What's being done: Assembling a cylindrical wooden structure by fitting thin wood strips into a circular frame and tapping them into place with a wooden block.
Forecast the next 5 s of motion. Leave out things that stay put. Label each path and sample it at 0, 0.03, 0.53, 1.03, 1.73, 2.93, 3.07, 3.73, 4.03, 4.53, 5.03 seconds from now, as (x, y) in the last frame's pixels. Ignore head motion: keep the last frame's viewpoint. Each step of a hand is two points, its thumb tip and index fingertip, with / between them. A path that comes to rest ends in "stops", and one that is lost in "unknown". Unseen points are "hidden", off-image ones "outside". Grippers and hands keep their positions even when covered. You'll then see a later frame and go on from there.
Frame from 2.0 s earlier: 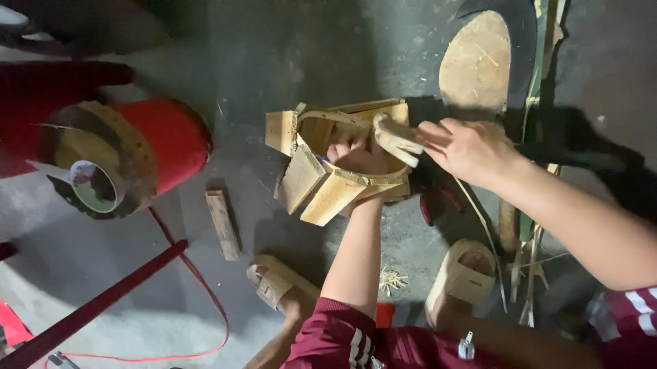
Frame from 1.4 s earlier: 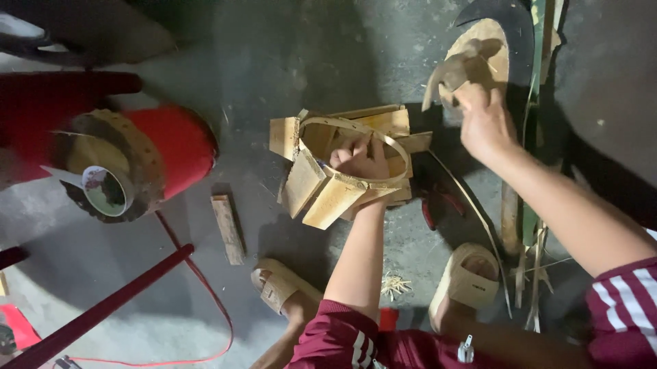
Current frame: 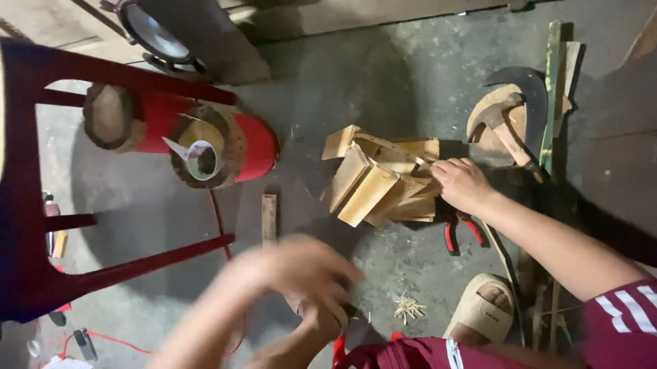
claw hammer with black grip: (507, 138) (507, 138) (507, 138) (507, 138) (507, 138) (507, 138) (507, 138) (510, 145) (518, 141) (469, 154) (461, 164)
left hand: (317, 295)/(338, 281) (269, 270)/(288, 254) unknown
right hand: (443, 182)/(433, 171) (444, 182)/(434, 172) (434, 191)/(428, 180) (438, 188)/(429, 183) (432, 191)/(429, 182) (431, 187)/(427, 179) (432, 187)/(427, 178) (498, 145)/(508, 125) (508, 139)/(508, 125) (453, 155)/(442, 148) (436, 166)/(445, 159)

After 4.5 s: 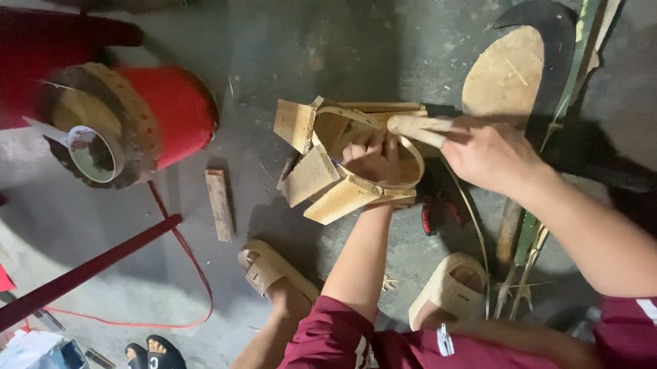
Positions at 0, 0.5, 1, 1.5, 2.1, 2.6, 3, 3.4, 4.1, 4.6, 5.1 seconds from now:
claw hammer with black grip: (467, 138) (455, 152) stops
left hand: (392, 137)/(384, 129) (388, 138)/(384, 134) (389, 129)/(392, 130) (393, 133)/(389, 138) (382, 129)/(384, 137) (394, 144)/(382, 134) (386, 125)/(386, 133) (391, 139)/(382, 135) (407, 156)/(379, 135) (380, 138)/(383, 134) (385, 139)/(382, 136)
right hand: (446, 136)/(433, 122) (422, 149)/(434, 138) (424, 155)/(438, 142) (422, 155)/(435, 145) (423, 160)/(438, 149) (428, 157)/(437, 145) (426, 161)/(440, 151) (427, 160)/(439, 148) (432, 161)/(427, 144) (425, 154)/(433, 147) (425, 158)/(432, 148)

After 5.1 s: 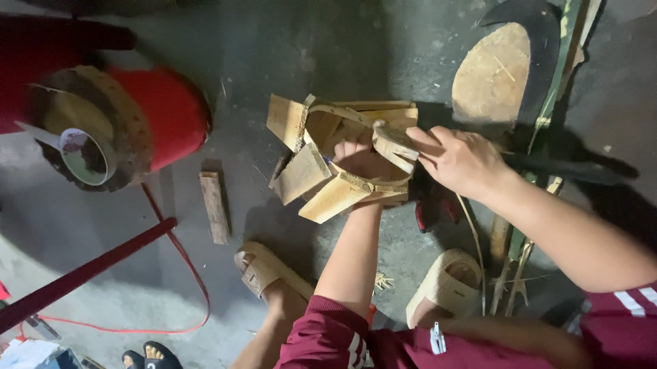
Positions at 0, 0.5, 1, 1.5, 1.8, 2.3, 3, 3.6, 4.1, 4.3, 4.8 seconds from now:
claw hammer with black grip: (447, 152) (448, 154) (448, 149) (450, 149) (465, 137) (440, 163) (441, 160) (442, 161) (443, 158) (449, 158) (454, 152)
right hand: (417, 154)/(424, 144) (421, 155)/(425, 141) (419, 153)/(424, 137) (420, 145)/(427, 137) (422, 140)/(432, 132) (401, 149)/(410, 160) (411, 150)/(417, 158) (413, 150)/(419, 153) (410, 149)/(420, 140) (416, 142)/(431, 130) (414, 145)/(429, 143)

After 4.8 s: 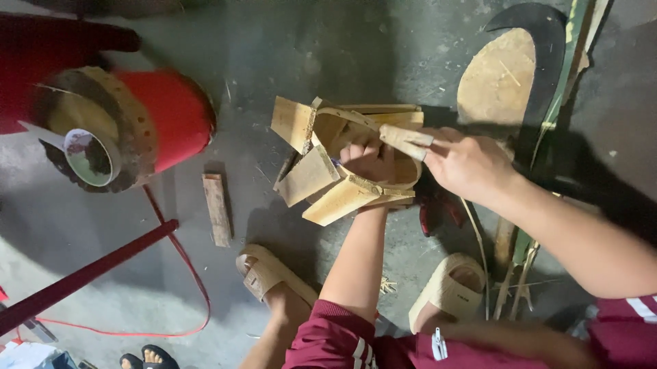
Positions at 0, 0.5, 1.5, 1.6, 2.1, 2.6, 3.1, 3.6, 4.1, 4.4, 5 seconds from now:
claw hammer with black grip: (457, 155) (452, 156) (454, 156) (452, 157) (457, 157) (453, 157) (450, 158) (457, 159) (477, 132) (496, 99) (508, 99)
right hand: (417, 148)/(432, 146) (413, 156)/(428, 141) (423, 155)/(425, 136) (420, 157)/(425, 135) (429, 156)/(423, 136) (424, 157)/(423, 136) (427, 160)/(420, 137) (431, 165)/(424, 142) (452, 124)/(452, 93) (493, 98)/(502, 63) (406, 168)/(412, 160)

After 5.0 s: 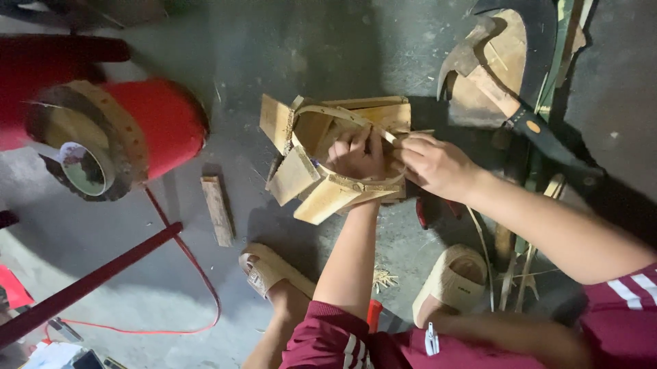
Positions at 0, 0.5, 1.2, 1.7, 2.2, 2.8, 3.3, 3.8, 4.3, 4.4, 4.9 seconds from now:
claw hammer with black grip: (497, 92) (497, 92) (497, 92) (497, 92) (493, 89) (466, 125) (448, 149) (442, 152) (448, 156) (446, 153) (458, 154)
left hand: (376, 127)/(370, 128) (372, 127)/(370, 125) (370, 124)/(371, 123) (397, 129)/(372, 120) (389, 129)/(366, 120) (389, 131)/(368, 120) (379, 134)/(369, 124) (379, 126)/(372, 121) (377, 122)/(370, 119) (375, 121)/(369, 119) (376, 130)/(368, 120)
right hand: (398, 166)/(404, 158) (399, 163)/(409, 158) (399, 162)/(410, 158) (397, 163)/(408, 158) (480, 101)/(497, 70) (451, 124)/(464, 135) (424, 145)/(432, 143) (416, 152)/(429, 143) (422, 154)/(423, 141) (425, 153)/(422, 139) (434, 154)/(437, 149)

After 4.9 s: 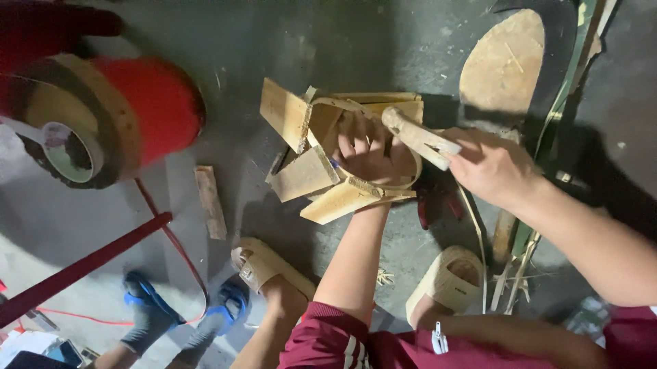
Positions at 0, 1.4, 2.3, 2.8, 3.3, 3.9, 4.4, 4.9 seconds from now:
claw hammer with black grip: (472, 157) (513, 79) (513, 79) (519, 79) (502, 120) (467, 158) (473, 165) (470, 164)
left hand: (390, 127)/(382, 116) (397, 128)/(380, 115) (398, 129)/(382, 119) (402, 130)/(383, 120) (408, 132)/(387, 120) (404, 136)/(387, 116) stops
right hand: (445, 155)/(448, 151) (385, 133)/(399, 128) (380, 142)/(393, 124) (510, 93)/(528, 57) (486, 116)/(487, 119) (454, 152)/(466, 143) (453, 154)/(446, 135) (452, 155)/(453, 141)

